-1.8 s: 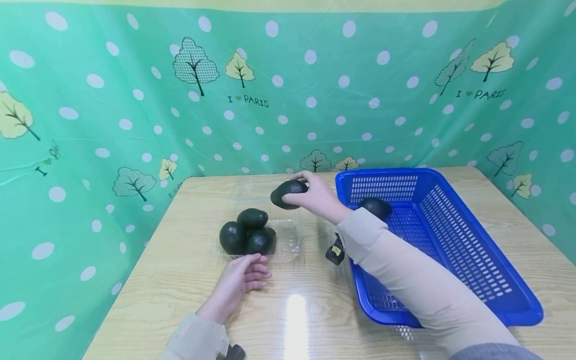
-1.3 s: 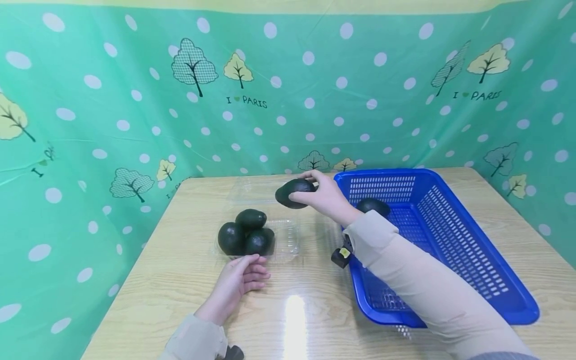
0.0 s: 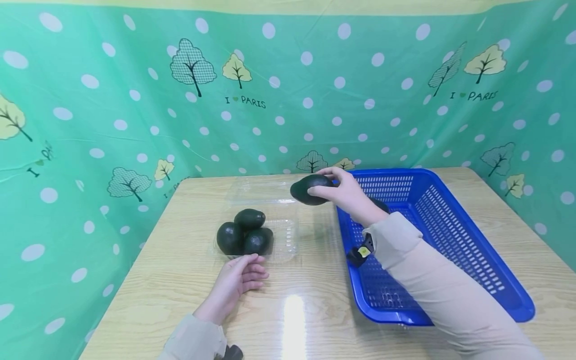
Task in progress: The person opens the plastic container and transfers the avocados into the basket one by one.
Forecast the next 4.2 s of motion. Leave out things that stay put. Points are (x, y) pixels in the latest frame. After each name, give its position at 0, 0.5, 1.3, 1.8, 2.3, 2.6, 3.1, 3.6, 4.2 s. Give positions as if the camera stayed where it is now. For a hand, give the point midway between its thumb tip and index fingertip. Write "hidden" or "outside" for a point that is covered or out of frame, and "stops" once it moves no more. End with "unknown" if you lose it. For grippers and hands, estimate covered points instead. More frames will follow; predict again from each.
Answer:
dark green avocado: (311, 190) (316, 190) (337, 194) (347, 196) (356, 198) (361, 201) (366, 205) (370, 213) (370, 221)
right hand: (311, 182) (318, 183) (338, 186) (349, 189) (358, 192) (363, 193) (369, 198) (371, 206) (369, 215)

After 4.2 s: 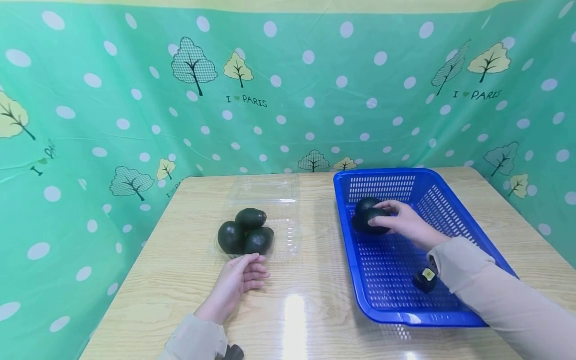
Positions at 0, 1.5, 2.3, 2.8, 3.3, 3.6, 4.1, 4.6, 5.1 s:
dark green avocado: (372, 221) (371, 231) stops
right hand: (371, 215) (371, 225) (372, 216) (366, 204) (352, 198) (347, 193) (334, 186) (319, 183) (301, 187)

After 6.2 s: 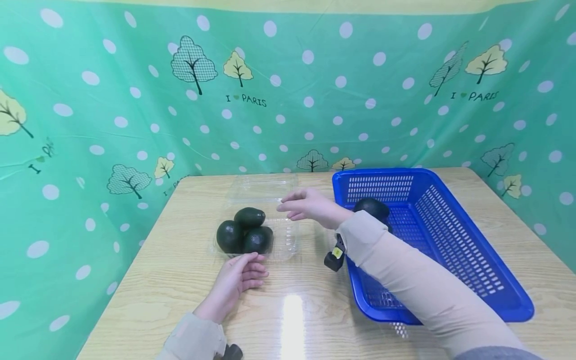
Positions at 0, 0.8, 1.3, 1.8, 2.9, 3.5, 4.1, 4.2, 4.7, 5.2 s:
right hand: (276, 205) (262, 222) (256, 230) (255, 235) (250, 240) (246, 239) (252, 237) (253, 236) (257, 235) (258, 235)

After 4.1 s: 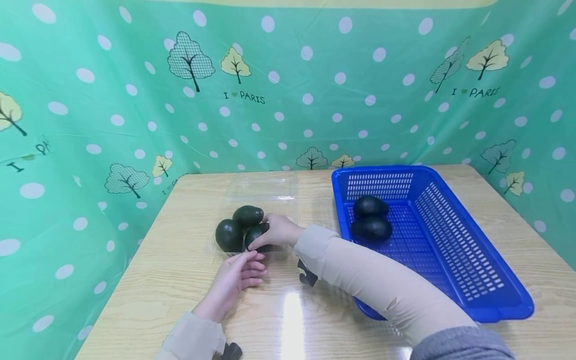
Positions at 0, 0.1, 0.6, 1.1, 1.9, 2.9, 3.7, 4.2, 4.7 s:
dark green avocado: (258, 237) (259, 237) (263, 235) (266, 234) (262, 219) (269, 215) (280, 205) (294, 200) (311, 194)
right hand: (251, 236) (252, 235) (256, 234) (257, 234) (252, 220) (258, 215) (272, 201) (286, 195) (305, 188)

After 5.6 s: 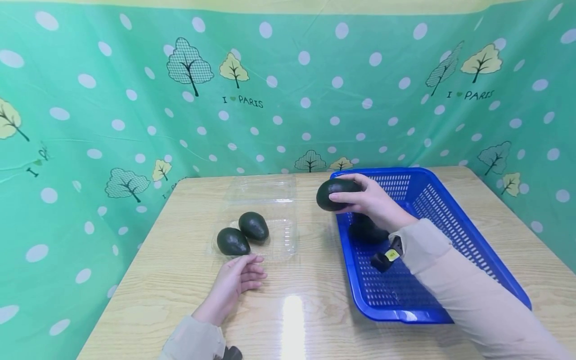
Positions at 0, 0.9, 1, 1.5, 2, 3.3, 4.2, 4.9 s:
dark green avocado: (338, 195) (359, 209) (362, 210) (371, 218) (377, 228) (378, 238) (378, 246) (379, 249)
right hand: (332, 189) (354, 202) (357, 203) (366, 213) (374, 224) (373, 239) (374, 246) (375, 247)

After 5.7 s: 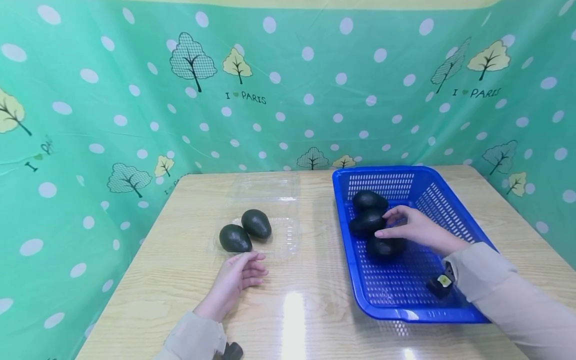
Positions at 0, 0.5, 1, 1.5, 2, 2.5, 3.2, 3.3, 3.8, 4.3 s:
right hand: (379, 227) (369, 211) (352, 200) (330, 195) (314, 190) (295, 191) (276, 195) (273, 196) (262, 199) (255, 207)

